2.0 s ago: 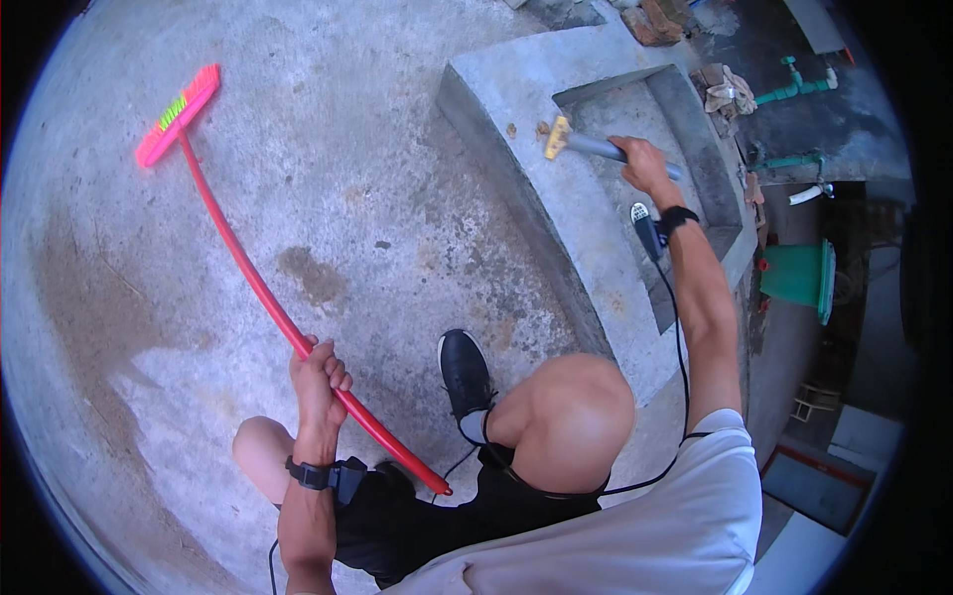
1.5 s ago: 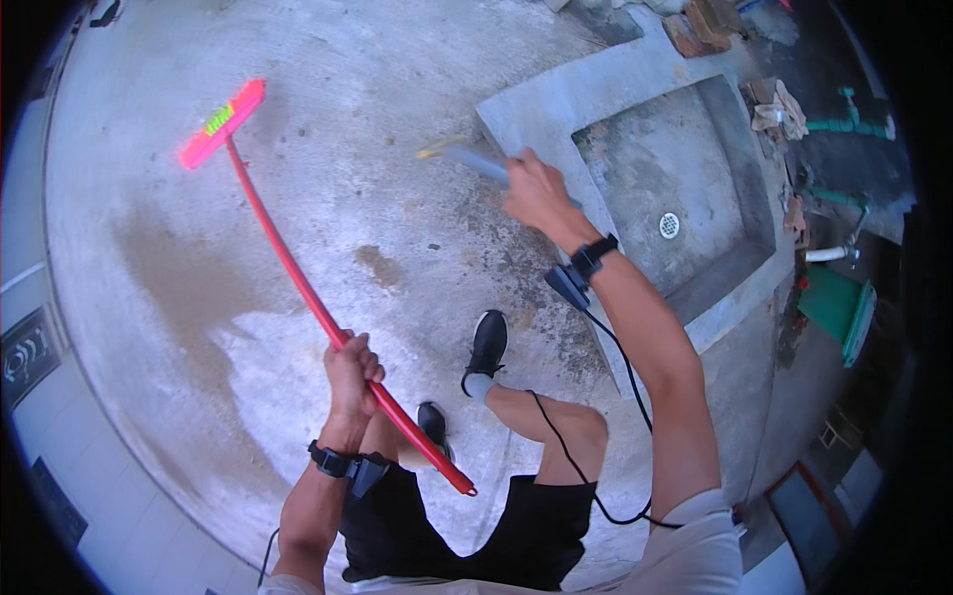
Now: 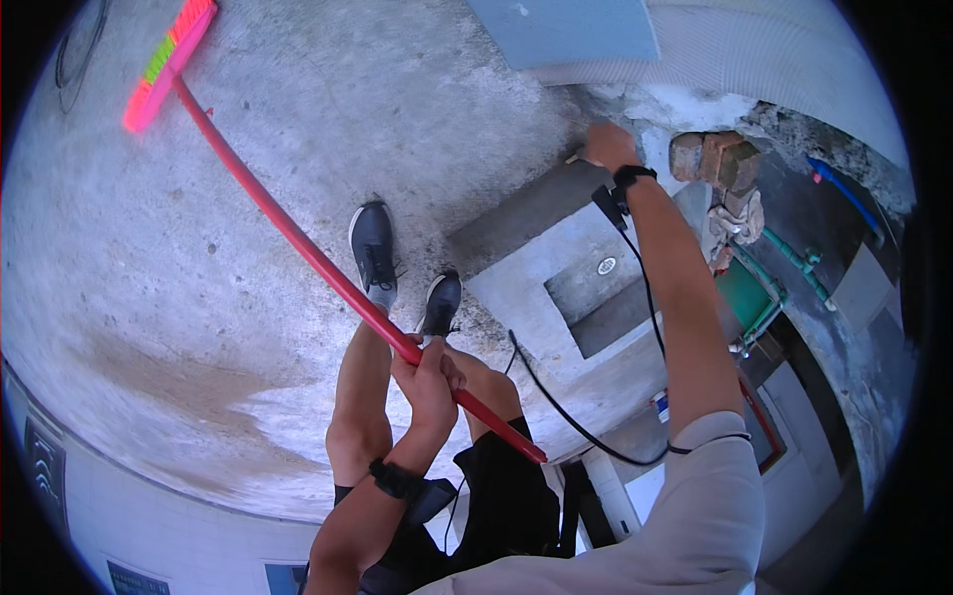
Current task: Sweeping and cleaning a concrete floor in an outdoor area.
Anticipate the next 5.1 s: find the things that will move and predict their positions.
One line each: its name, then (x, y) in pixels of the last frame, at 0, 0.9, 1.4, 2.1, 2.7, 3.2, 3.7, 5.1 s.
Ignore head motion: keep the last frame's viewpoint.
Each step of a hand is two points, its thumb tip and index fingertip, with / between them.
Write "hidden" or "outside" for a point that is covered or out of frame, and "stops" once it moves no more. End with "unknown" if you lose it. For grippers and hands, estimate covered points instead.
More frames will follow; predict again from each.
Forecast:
pink broom with red handle: (295, 235) (309, 231) (300, 252) (288, 302) (338, 451) (387, 517) (457, 570) (455, 577)
small hand brush with gray handle: (578, 155) (508, 202) (469, 248) (499, 266) (532, 310) (547, 312) stops
left hand: (440, 339)/(424, 339) (451, 325)/(437, 329) (438, 339)/(427, 346) (424, 371)/(416, 376) (421, 464)/(418, 476) (420, 514)/(413, 527) (457, 567)/(453, 575) outside
right hand: (592, 145)/(594, 138) (524, 198)/(526, 184) (487, 232)/(488, 223) (527, 239)/(528, 231) (532, 340)/(544, 327) (482, 438)/(485, 427) (462, 567)/(440, 554) (423, 543)/(418, 542)

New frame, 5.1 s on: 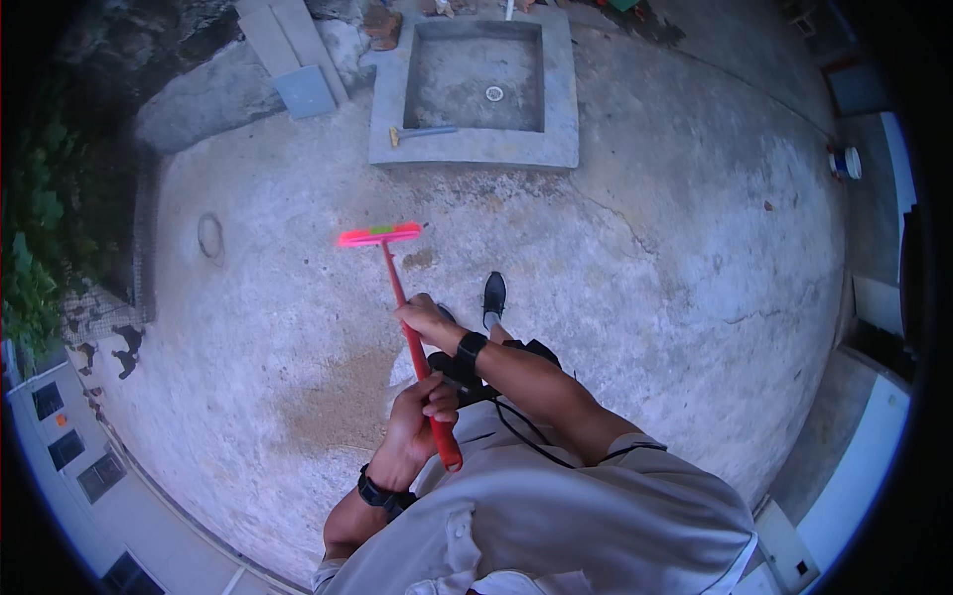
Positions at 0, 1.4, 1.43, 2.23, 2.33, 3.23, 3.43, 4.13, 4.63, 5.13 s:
pink broom with red handle: (402, 305) (552, 252) (545, 250) (449, 263) (413, 269) (360, 325) (343, 337) (334, 389) (389, 315) (377, 270)
left hand: (435, 376)/(431, 387) (539, 300)/(532, 305) (536, 297)/(529, 302) (446, 316)/(442, 320) (422, 321)/(420, 325) (390, 374)/(388, 377) (379, 388)/(377, 389) (370, 430)/(369, 433) (415, 400)/(412, 396) (458, 329)/(451, 324)
right hand: (401, 308)/(404, 315) (532, 275)/(536, 278) (526, 273)/(531, 275) (439, 289)/(444, 291) (410, 299)/(414, 296) (373, 351)/(377, 349) (358, 362)/(362, 357) (353, 412)/(357, 410) (460, 320)/(464, 320) (461, 155)/(462, 148)

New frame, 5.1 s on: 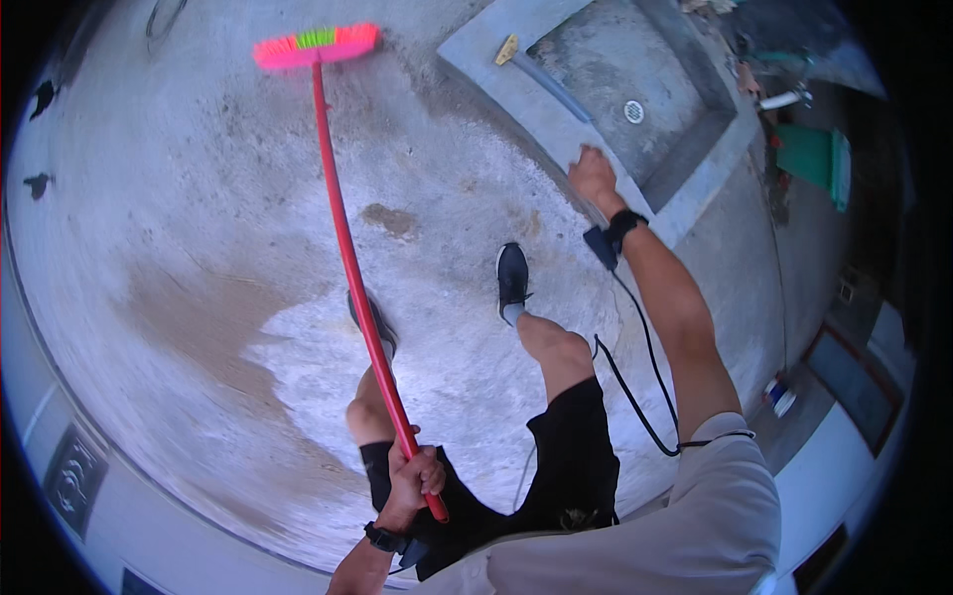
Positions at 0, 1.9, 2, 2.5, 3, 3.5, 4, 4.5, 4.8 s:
pink broom with red handle: (345, 245) (393, 218) (390, 221) (386, 228) (381, 234) (378, 237) stops
small hand brush with gray handle: (545, 80) (610, 270) (616, 271) (602, 256) (583, 233) (538, 183) (484, 123) (476, 118) (465, 118)
left hand: (430, 450)/(420, 427) (431, 271)/(430, 270) (431, 274)/(429, 270) (430, 279)/(427, 275) (429, 283)/(425, 277) (431, 288)/(425, 281) (432, 291)/(426, 283) (428, 301)/(422, 293) (436, 299)/(427, 291)
right hand: (576, 162)/(581, 152) (617, 292)/(622, 282) (625, 293)/(631, 283) (613, 277)/(619, 265) (597, 256)/(604, 245) (553, 204)/(563, 195) (500, 142)/(513, 134) (498, 133)/(500, 121) (485, 134)/(488, 119)

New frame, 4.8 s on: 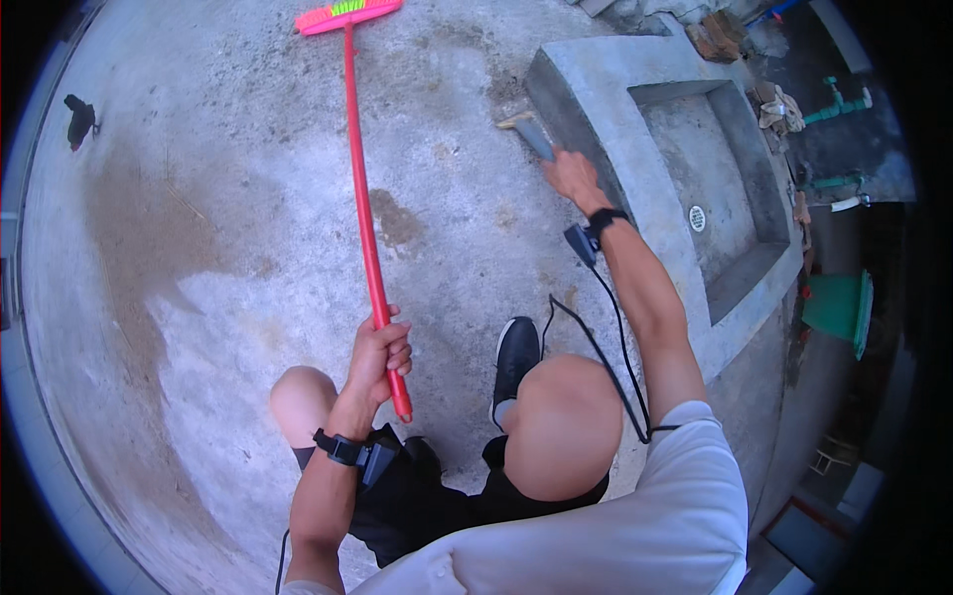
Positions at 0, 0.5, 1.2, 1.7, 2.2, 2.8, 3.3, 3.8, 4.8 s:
pink broom with red handle: (362, 201) (368, 201) (359, 208) (360, 206) (375, 225) (357, 238) (373, 215) (372, 234) (381, 221)
small hand brush with gray handle: (533, 135) (504, 82) (502, 112) (608, 317) (579, 190) (601, 264) (613, 299) (621, 275) (636, 342)
right hand: (548, 164)/(555, 152) (517, 98)/(525, 95) (513, 133)/(516, 141) (617, 359)/(628, 337) (585, 223)/(590, 213) (605, 296)/(602, 292) (605, 339)/(606, 329) (608, 317)/(612, 304) (632, 386)/(636, 372)

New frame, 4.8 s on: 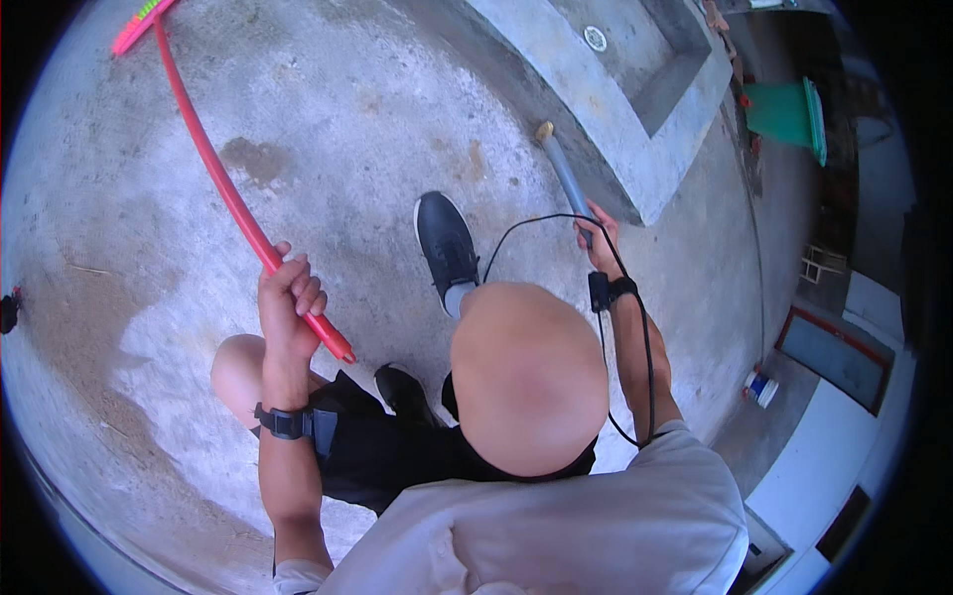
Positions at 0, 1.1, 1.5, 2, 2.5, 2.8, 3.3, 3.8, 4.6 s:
pink broom with red handle: (216, 171) (211, 174) (204, 166) (179, 123) (91, 133) (122, 138) hidden hidden hidden
small hand brush with gray handle: (566, 178) (458, 75) (567, 69) (534, 10) (601, 66) (566, 72) (601, 72) stops
left hand: (300, 260)/(288, 246) (300, 262)/(288, 249) (299, 258)/(289, 246) (285, 248)/(273, 239) (222, 460)/(204, 448) (288, 475)/(275, 465) unknown
right hand: (580, 225)/(580, 210) (474, 115)/(480, 97) (581, 131)/(597, 108) (557, 65)/(572, 43) (613, 131)/(620, 117) (595, 139)/(596, 117) (824, 315)/(794, 299) outside unknown

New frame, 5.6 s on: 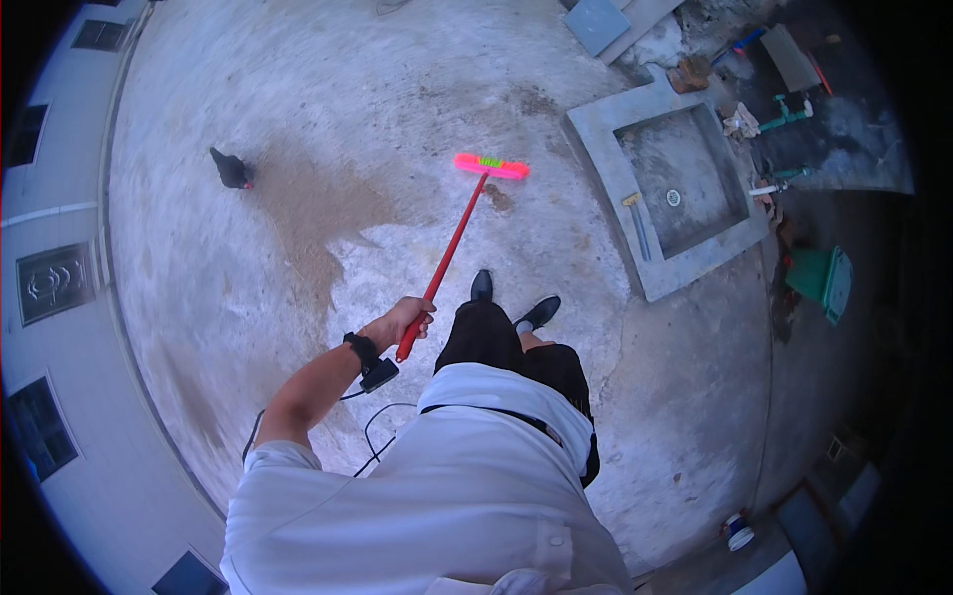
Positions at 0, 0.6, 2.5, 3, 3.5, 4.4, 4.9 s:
pink broom with red handle: (451, 248) (457, 247) (609, 349) (513, 183) (520, 236) (513, 317) (358, 285)
left hand: (434, 308)/(431, 310) (429, 300)/(425, 302) (591, 357)/(585, 358) (497, 223)/(495, 226) (471, 264)/(465, 265) (454, 345)/(457, 344) (365, 333)/(362, 332)
right hand: (565, 461)/(565, 461) (584, 506)/(580, 515) (586, 344)/(577, 349) (486, 212)/(484, 218) (477, 257)/(472, 259) (468, 325)/(467, 330) (355, 315)/(358, 326)

